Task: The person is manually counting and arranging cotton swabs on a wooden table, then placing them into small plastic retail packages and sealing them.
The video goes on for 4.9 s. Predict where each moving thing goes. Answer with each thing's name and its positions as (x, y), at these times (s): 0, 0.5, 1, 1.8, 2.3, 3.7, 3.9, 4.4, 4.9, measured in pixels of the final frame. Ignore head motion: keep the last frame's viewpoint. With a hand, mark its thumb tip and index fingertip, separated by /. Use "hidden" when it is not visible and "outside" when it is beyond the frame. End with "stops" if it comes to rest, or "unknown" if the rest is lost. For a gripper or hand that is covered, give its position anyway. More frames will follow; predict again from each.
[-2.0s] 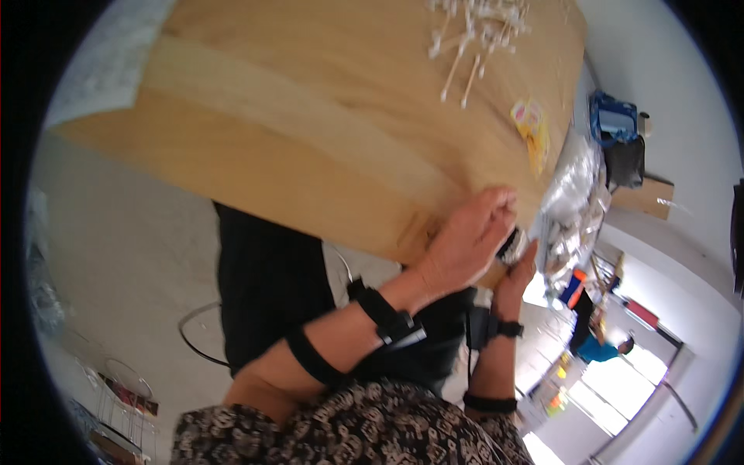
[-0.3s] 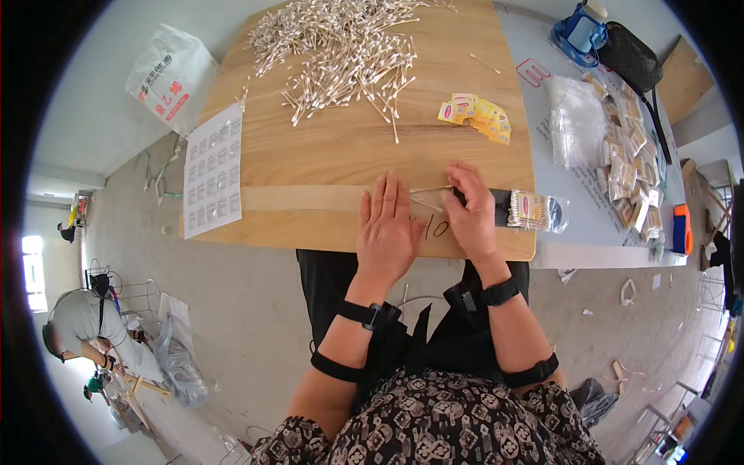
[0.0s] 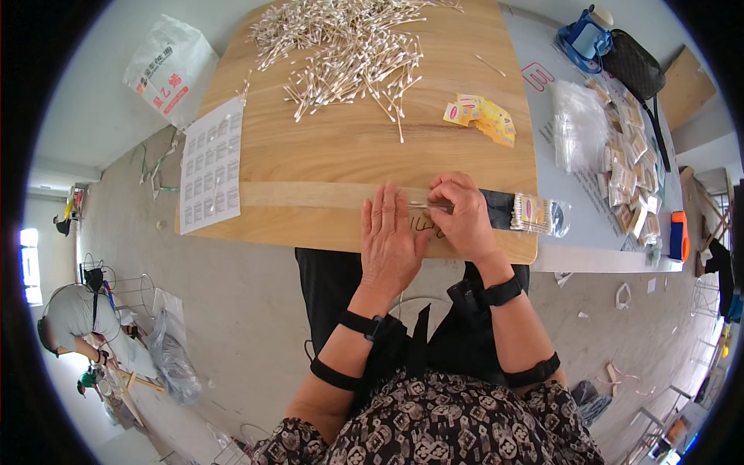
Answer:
bunch of cotton swabs: (425, 205) (430, 204) (435, 204) (439, 193) hidden (435, 189) (438, 190) (442, 192) (449, 188)
left hand: (425, 227)/(402, 187) (434, 234)/(421, 192) (438, 232)/(419, 186) (447, 229)/(427, 178) (448, 231)/(427, 184) (447, 226)/(419, 176) (448, 227)/(424, 177) (453, 224)/(429, 173) (455, 223)/(430, 173)
right hand: (437, 205)/(439, 193) (400, 115)/(421, 109) (432, 133)/(438, 135) (418, 132)/(417, 116) (394, 117)/(407, 105) (489, 172)/(487, 168) (473, 161)/(474, 162) (416, 83)/(431, 85) (430, 75)/(435, 80)

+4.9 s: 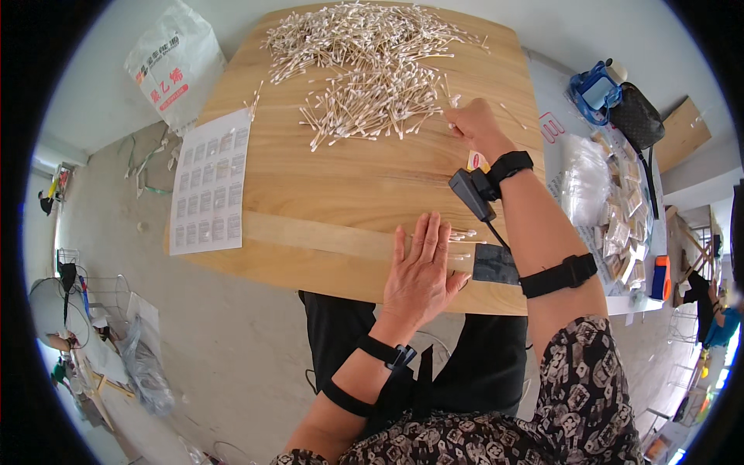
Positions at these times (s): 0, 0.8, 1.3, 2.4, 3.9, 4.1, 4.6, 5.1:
left hand: (460, 275)/(440, 224) (457, 269)/(434, 220) (459, 271)/(442, 218) (453, 256)/(434, 205) (469, 262)/(454, 213) (468, 295)/(461, 244) (464, 262)/(451, 213) (469, 270)/(463, 221)
right hand: (443, 119)/(448, 124) (456, 209)/(453, 205) (486, 237)/(481, 225) (508, 248)/(491, 227) (523, 238)/(499, 218) (522, 239)/(502, 219) stops

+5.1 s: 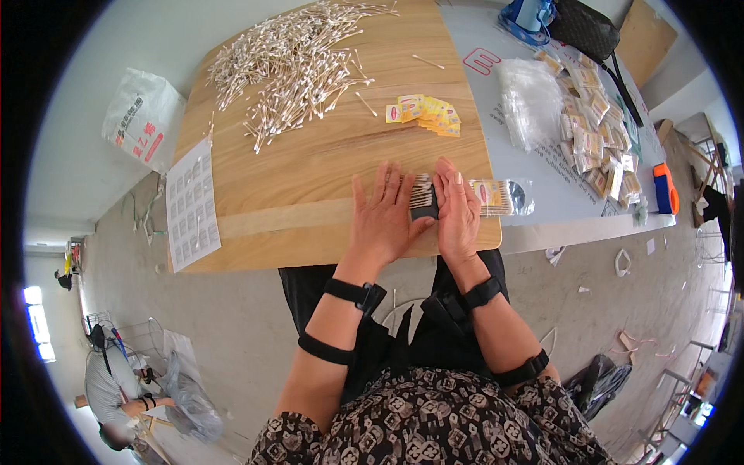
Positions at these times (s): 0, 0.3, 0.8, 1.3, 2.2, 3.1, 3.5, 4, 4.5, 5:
left hand: (426, 217)/(405, 171) (409, 202)/(371, 165) (399, 187)/(375, 157) (430, 217)/(403, 172) (376, 174)/(359, 156) (421, 223)/(405, 175) (425, 228)/(409, 180) (430, 226)/(411, 182) (429, 226)/(411, 182) (397, 205)/(382, 164)
right hand: (460, 175)/(441, 162) (459, 170)/(439, 158) (454, 165)/(435, 152) (436, 190)/(432, 186) (441, 168)/(436, 156) (431, 213)/(426, 185) (434, 209)/(429, 186) (428, 226)/(429, 188) (415, 248)/(427, 183) (413, 251)/(428, 181)

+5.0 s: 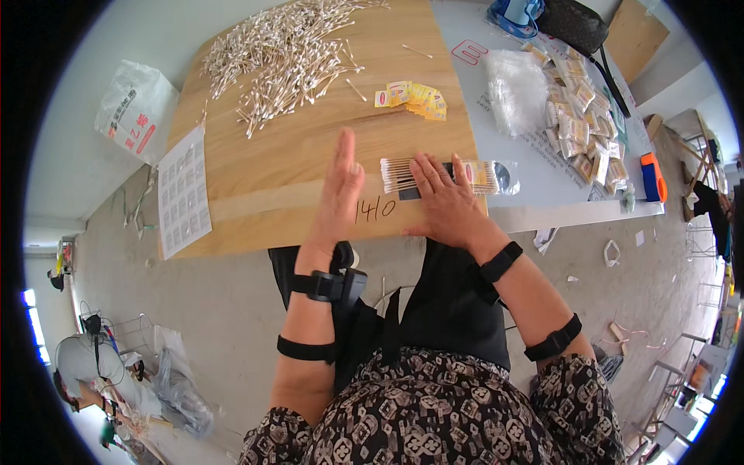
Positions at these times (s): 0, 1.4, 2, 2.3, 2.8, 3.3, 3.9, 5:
left hand: (386, 184)/(372, 146) (413, 204)/(399, 161) stops
right hand: (402, 231)/(417, 164) (415, 216)/(423, 167) (431, 192)/(429, 179) (431, 178)/(433, 175) (431, 184)/(434, 182) (428, 190)/(428, 174) (437, 166)/(439, 147) (424, 154)/(423, 139)

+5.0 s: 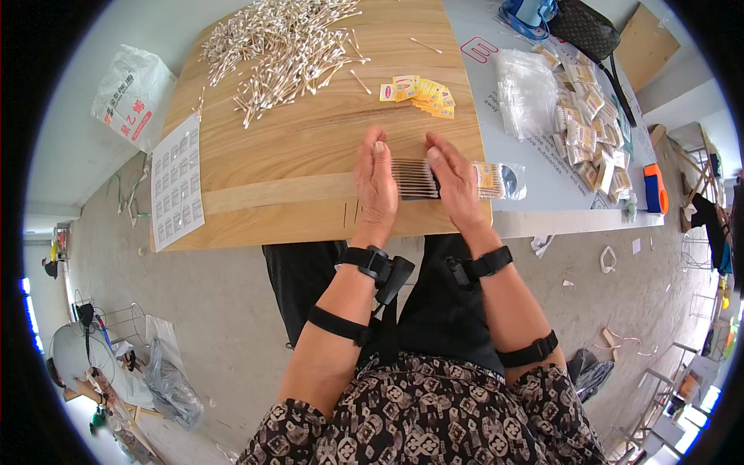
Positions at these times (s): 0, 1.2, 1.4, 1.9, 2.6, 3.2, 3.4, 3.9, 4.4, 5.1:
bunch of cotton swabs: (413, 179) (427, 176) (437, 177) (451, 178) (459, 180) hidden hidden hidden hidden hidden
clear plastic swab packet with yellow label: (495, 180) (479, 178) (478, 178) (477, 179) (480, 178) (488, 178) (484, 177) (491, 180) stops
left hand: (378, 141)/(381, 129) (433, 205)/(417, 158) (441, 206)/(427, 159) (458, 206)/(445, 160) (463, 198)/(448, 157) (442, 157)/(434, 138) (438, 157)/(435, 138) (440, 167)/(440, 156) (442, 150)/(451, 154) (434, 151)/(452, 161)
right hand: (428, 152)/(428, 136) (469, 199)/(489, 157) unknown

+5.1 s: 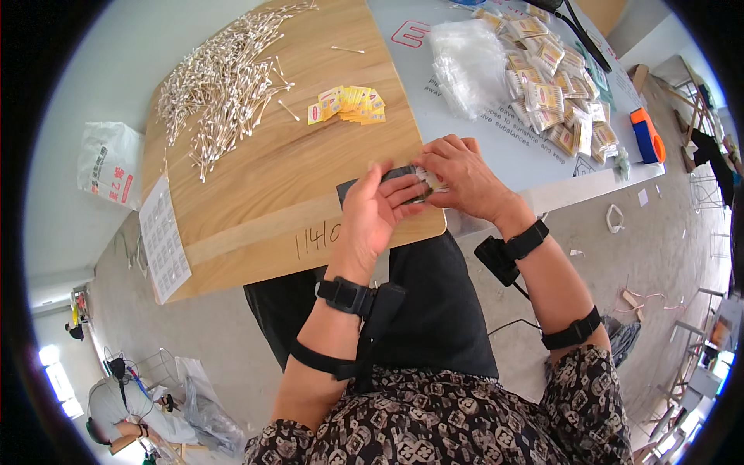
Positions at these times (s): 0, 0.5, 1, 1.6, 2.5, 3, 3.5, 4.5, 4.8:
clear plastic swab packet with yellow label: (429, 180) (431, 181) (433, 183) (434, 183) (433, 182) (434, 183) (435, 178) (449, 171) (452, 172)
left hand: (370, 161)/(397, 164) (372, 155)/(400, 158) (378, 158)/(405, 159) (382, 159)/(403, 161) (389, 196)/(390, 187) (400, 172)/(399, 162) (398, 171)/(405, 157) (435, 186)/(431, 149) (437, 171)/(427, 169)
right hand: (432, 199)/(418, 168) (430, 197)/(419, 167) (433, 198)/(419, 167) (438, 197)/(420, 166) (437, 198)/(418, 166) (438, 199)/(417, 162) (437, 199)/(417, 155) (450, 169)/(452, 165) (448, 167)/(451, 163)

